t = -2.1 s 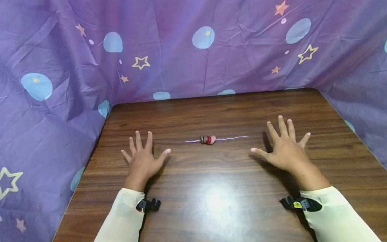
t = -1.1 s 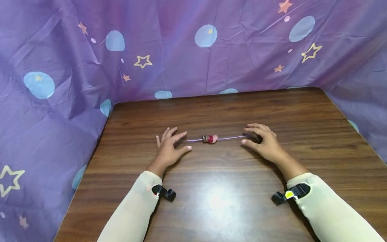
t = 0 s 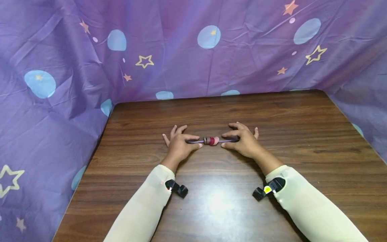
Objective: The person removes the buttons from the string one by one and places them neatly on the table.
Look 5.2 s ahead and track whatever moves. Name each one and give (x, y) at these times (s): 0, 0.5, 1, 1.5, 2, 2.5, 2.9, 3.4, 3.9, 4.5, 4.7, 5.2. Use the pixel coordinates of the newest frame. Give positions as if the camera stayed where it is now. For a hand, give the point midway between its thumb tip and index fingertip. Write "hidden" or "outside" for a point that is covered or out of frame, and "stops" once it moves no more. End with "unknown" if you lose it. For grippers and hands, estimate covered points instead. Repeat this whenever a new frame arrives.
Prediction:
purple string with threaded buttons: (212, 141) (212, 141) (212, 141) (213, 142) (214, 141) (217, 139) (218, 139) (217, 139) (220, 140) (224, 139) (225, 139) (226, 141)
left hand: (206, 141) (206, 141) (206, 142) (207, 143) (208, 141) (210, 141) (211, 141) (211, 140) (214, 141) (217, 142) (218, 141) (220, 145)

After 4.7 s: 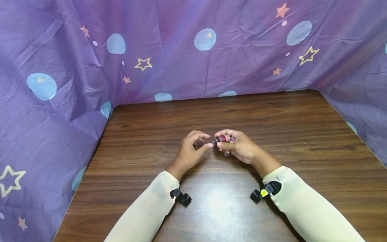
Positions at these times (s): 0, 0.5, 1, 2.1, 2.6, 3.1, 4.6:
purple string with threaded buttons: (223, 138) (224, 140) (226, 141) (229, 141) (230, 140) (232, 139) (238, 135)
brown button: hidden (214, 143) (214, 144) (214, 144) (213, 143) (210, 142) (199, 134)
left hand: (215, 140) (218, 144) (219, 146) (219, 146) (219, 145) (217, 143) (205, 135)
right hand: (220, 141) (221, 142) (221, 143) (223, 144) (225, 144) (226, 141) (230, 136)

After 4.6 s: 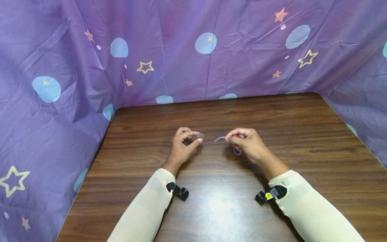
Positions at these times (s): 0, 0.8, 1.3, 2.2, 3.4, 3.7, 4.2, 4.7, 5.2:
purple string with threaded buttons: (238, 136) (246, 139) (249, 142) (246, 140) (247, 140) (247, 140) (248, 139) (246, 140) (244, 142)
brown button: (200, 136) (192, 130) (190, 131) (190, 136) stops
left hand: (206, 137) (198, 130) (196, 131) (196, 135) (196, 137) (195, 136) (198, 136) (211, 141) (224, 148)
right hand: (231, 138) (238, 139) (241, 141) (239, 141) (241, 138) (242, 138) (243, 138) (241, 140) (238, 142)

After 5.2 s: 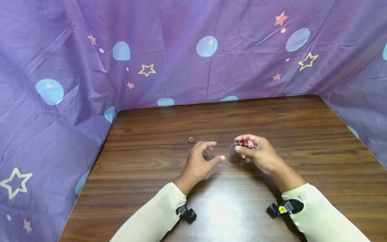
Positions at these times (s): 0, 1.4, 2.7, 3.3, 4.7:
brown button: hidden (231, 150) (229, 152) (227, 151) (218, 145)
left hand: (225, 150) (234, 150) (233, 153) (231, 152) (223, 146)
right hand: (239, 145) (237, 150) (235, 153) (236, 153) (239, 150)

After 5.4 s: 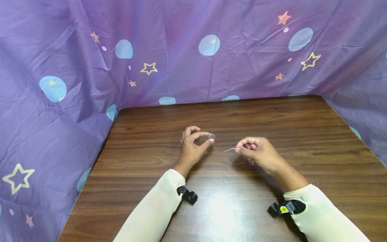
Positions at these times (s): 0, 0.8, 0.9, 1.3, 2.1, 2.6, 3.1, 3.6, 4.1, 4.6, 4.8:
brown button: (212, 136) (204, 133) (205, 133) (207, 135) (210, 138) stops

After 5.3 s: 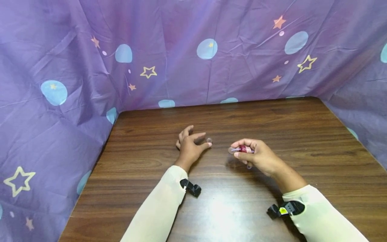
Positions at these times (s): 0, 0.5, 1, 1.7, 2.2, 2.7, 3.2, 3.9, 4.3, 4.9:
brown button: (232, 151) (231, 151) (231, 151) (231, 152) (228, 154) (226, 157) (226, 158) (225, 157) stops
left hand: (213, 138) (215, 138) (223, 145) (228, 155) (230, 156) (231, 157) (232, 160) (230, 159) stops
right hand: (237, 151) (238, 151) (238, 151) (237, 153) (234, 155) (234, 157) (234, 159) (236, 157) stops

